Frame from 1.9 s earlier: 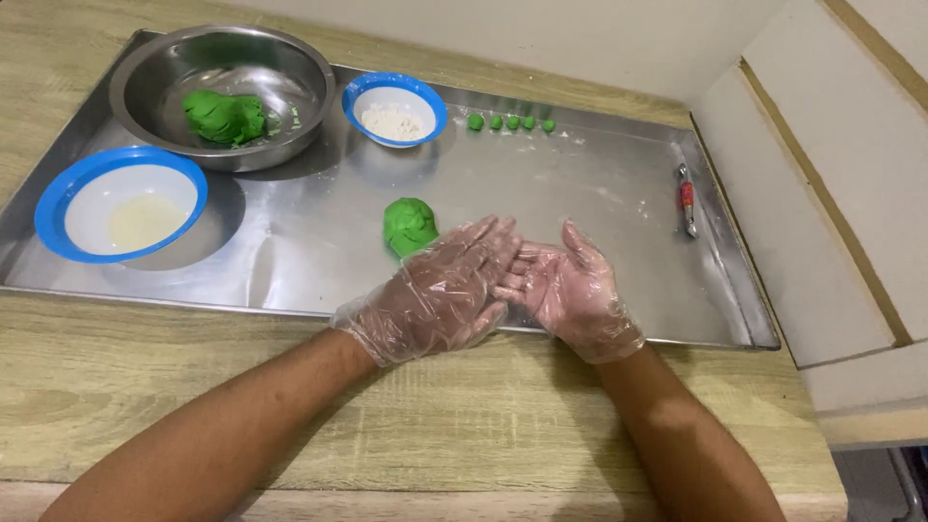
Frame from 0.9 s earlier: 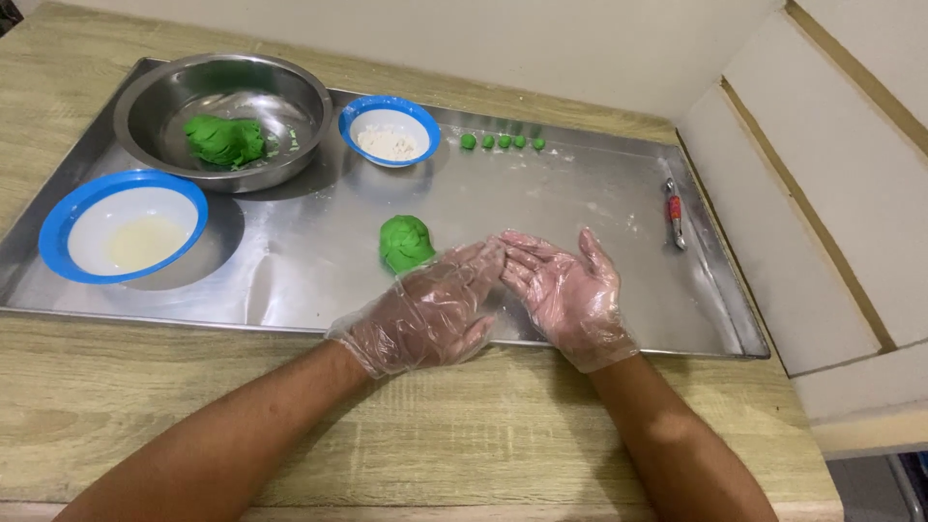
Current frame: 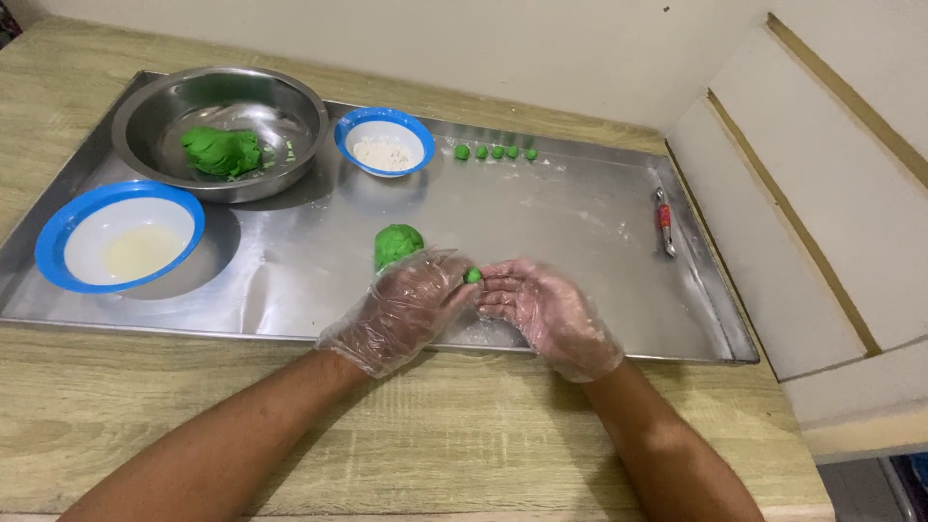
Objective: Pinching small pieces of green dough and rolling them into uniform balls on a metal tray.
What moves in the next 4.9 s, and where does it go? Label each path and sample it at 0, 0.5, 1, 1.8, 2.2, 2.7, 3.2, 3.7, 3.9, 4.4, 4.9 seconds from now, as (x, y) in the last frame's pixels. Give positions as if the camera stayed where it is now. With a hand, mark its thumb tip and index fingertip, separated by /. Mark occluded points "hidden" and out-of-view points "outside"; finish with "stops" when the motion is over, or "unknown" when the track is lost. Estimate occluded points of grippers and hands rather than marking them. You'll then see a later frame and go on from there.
small green dough ball: (473, 276) (480, 289) (480, 290) (482, 292) (487, 278) (494, 261) (493, 260) (492, 259) (491, 259) hidden hidden
left hand: (480, 279)/(465, 253) (486, 302)/(487, 265) (485, 298)/(480, 251) (478, 297)/(481, 255) (474, 297)/(480, 258) (470, 301)/(479, 264) (485, 323)/(492, 263) (485, 330)/(496, 260) (485, 326)/(489, 260) (479, 324)/(494, 260) (477, 333)/(499, 273)
right hand: (523, 257)/(479, 274) (478, 283)/(476, 292) (477, 285)/(474, 287) (472, 290)/(466, 286) (481, 280)/(478, 274) (515, 281)/(494, 247) (531, 277)/(494, 246) (529, 279)/(487, 260) (542, 261)/(501, 244) (529, 268)/(490, 258) (506, 267)/(492, 250)

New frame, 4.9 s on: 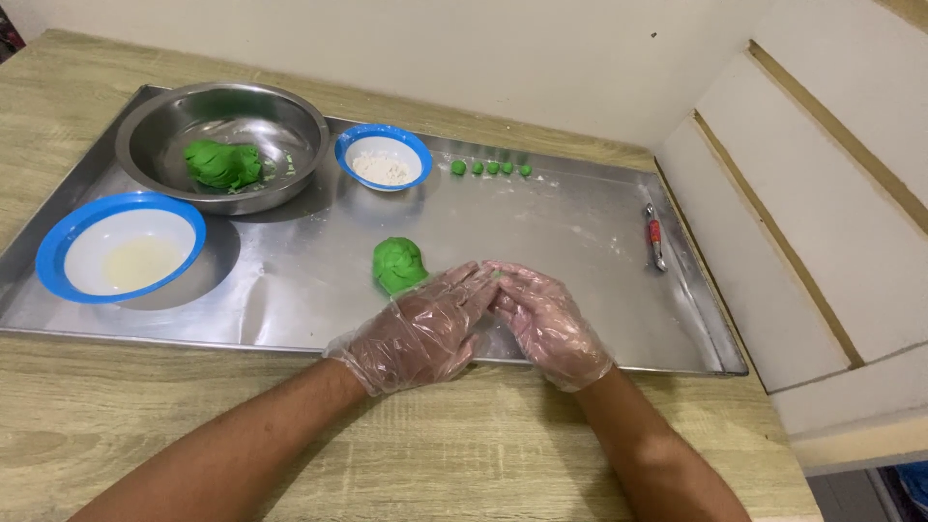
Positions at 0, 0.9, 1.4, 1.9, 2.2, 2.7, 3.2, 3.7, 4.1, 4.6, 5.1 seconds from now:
left hand: (473, 343)/(495, 284) (420, 297)/(432, 260) (427, 289)/(426, 273) (430, 268)/(427, 260) (426, 267)/(428, 256) (439, 285)/(440, 249) (435, 290)/(443, 257) (438, 284)/(447, 251) (446, 289)/(450, 261) stops
right hand: (502, 278)/(488, 262) (555, 179)/(549, 172) (543, 178)/(539, 171) (475, 223)/(477, 201) (431, 296)/(445, 279) (444, 261)/(447, 276) (443, 299)/(450, 285) (446, 298)/(459, 297) (459, 297)/(479, 304) (472, 291)/(494, 303) (449, 268)/(452, 290)

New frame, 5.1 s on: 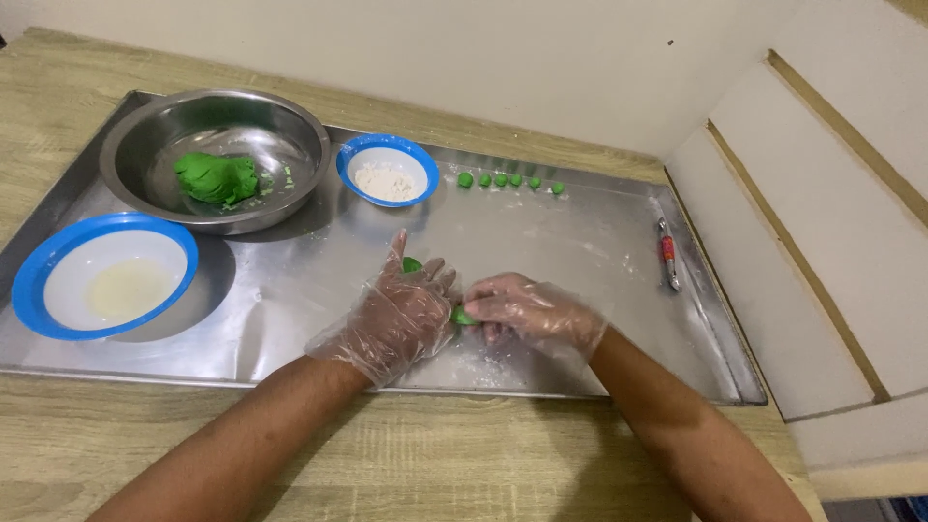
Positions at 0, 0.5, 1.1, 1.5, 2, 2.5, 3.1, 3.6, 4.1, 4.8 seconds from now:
red-handled metal scoop: (667, 252) (667, 252) (667, 252) (667, 252) (667, 252) (670, 254) (656, 248) (499, 251) (463, 268) (522, 248)
fist-sized green dough lump: (415, 286) (409, 283) (406, 284) (405, 284) (406, 285) (405, 284) (403, 285) (404, 287) (427, 305) (427, 305)
left hand: (449, 322)/(457, 295) (454, 322)/(459, 280) (460, 335)/(465, 304) (455, 326)/(458, 309) (447, 331)/(470, 309) (452, 326)/(450, 324) (459, 333)/(448, 331) (465, 343)/(454, 320) (450, 228)/(445, 235) (472, 286)/(483, 252)
right hand: (458, 305)/(461, 326) (464, 318)/(453, 313) (471, 342)/(472, 338) (473, 339)/(481, 342) (607, 259)/(608, 257) (672, 278)/(703, 270) (657, 317)/(672, 292) (527, 291)/(528, 287) (490, 308)/(498, 295) (558, 250)/(543, 265)

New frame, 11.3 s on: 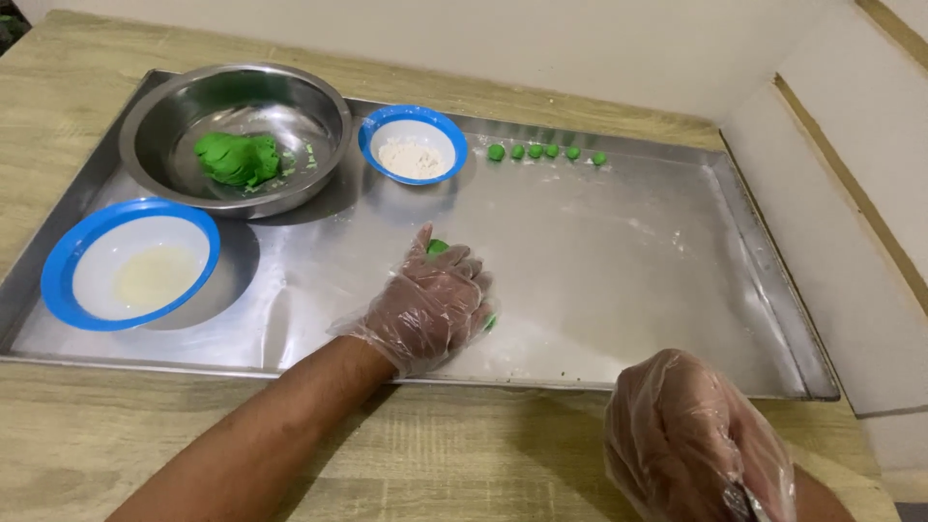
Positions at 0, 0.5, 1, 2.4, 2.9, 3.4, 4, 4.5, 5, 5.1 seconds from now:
red-handled metal scoop: (748, 502) (704, 512) (634, 177) (719, 223) stops
small green dough piece: hidden hidden hidden (517, 283) (504, 302) (508, 311) hidden hidden (518, 279) hidden
left hand: (449, 258)/(461, 273) (471, 293)/(475, 288) (491, 323)/(483, 301) (493, 298)/(498, 266) (509, 304)/(481, 316) (487, 310)/(483, 293) (505, 313)/(520, 282) (513, 290)/(522, 273) (520, 301)/(522, 260) (527, 310)/(535, 267)
right hand: (749, 516)/(690, 497) (728, 521)/(688, 516) (690, 217)/(685, 223) (486, 289)/(485, 300) (515, 299)/(503, 308) (514, 315)/(511, 327) (499, 296)/(492, 296) (506, 295)/(477, 283) (512, 281)/(503, 266) (521, 272)/(507, 259)

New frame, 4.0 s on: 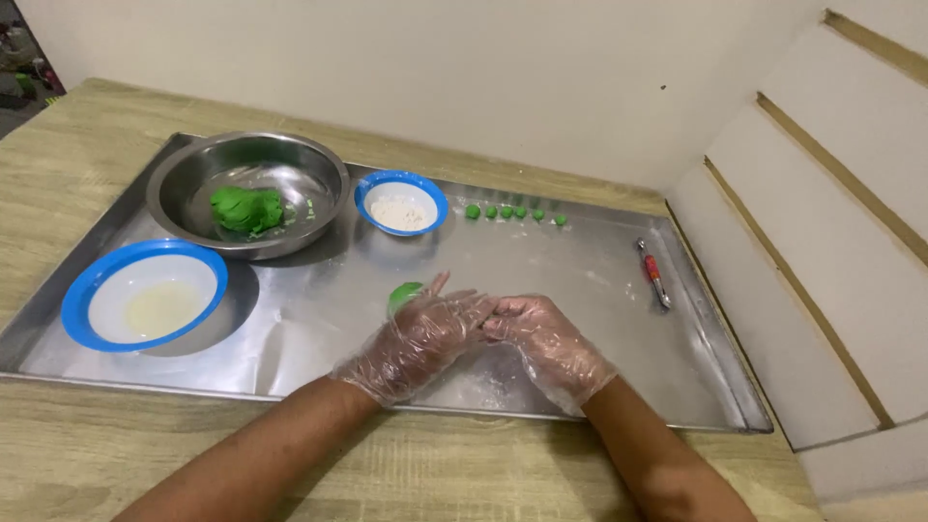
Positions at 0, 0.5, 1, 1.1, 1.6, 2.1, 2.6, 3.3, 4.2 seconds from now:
left hand: (475, 342)/(488, 316) (481, 320)/(489, 305) (487, 329)/(490, 295) (492, 336)/(501, 301) (508, 348)/(516, 301) (516, 360)/(515, 291) (514, 357)/(515, 296) (493, 318)/(498, 288) (489, 319)/(488, 302)
right hand: (468, 323)/(463, 323) (472, 315)/(449, 307) (479, 309)/(473, 298) (487, 302)/(476, 292) (553, 262)/(488, 280) (559, 267)/(487, 280) (555, 279)/(499, 281) (488, 304)/(487, 303) (486, 300)/(471, 302)

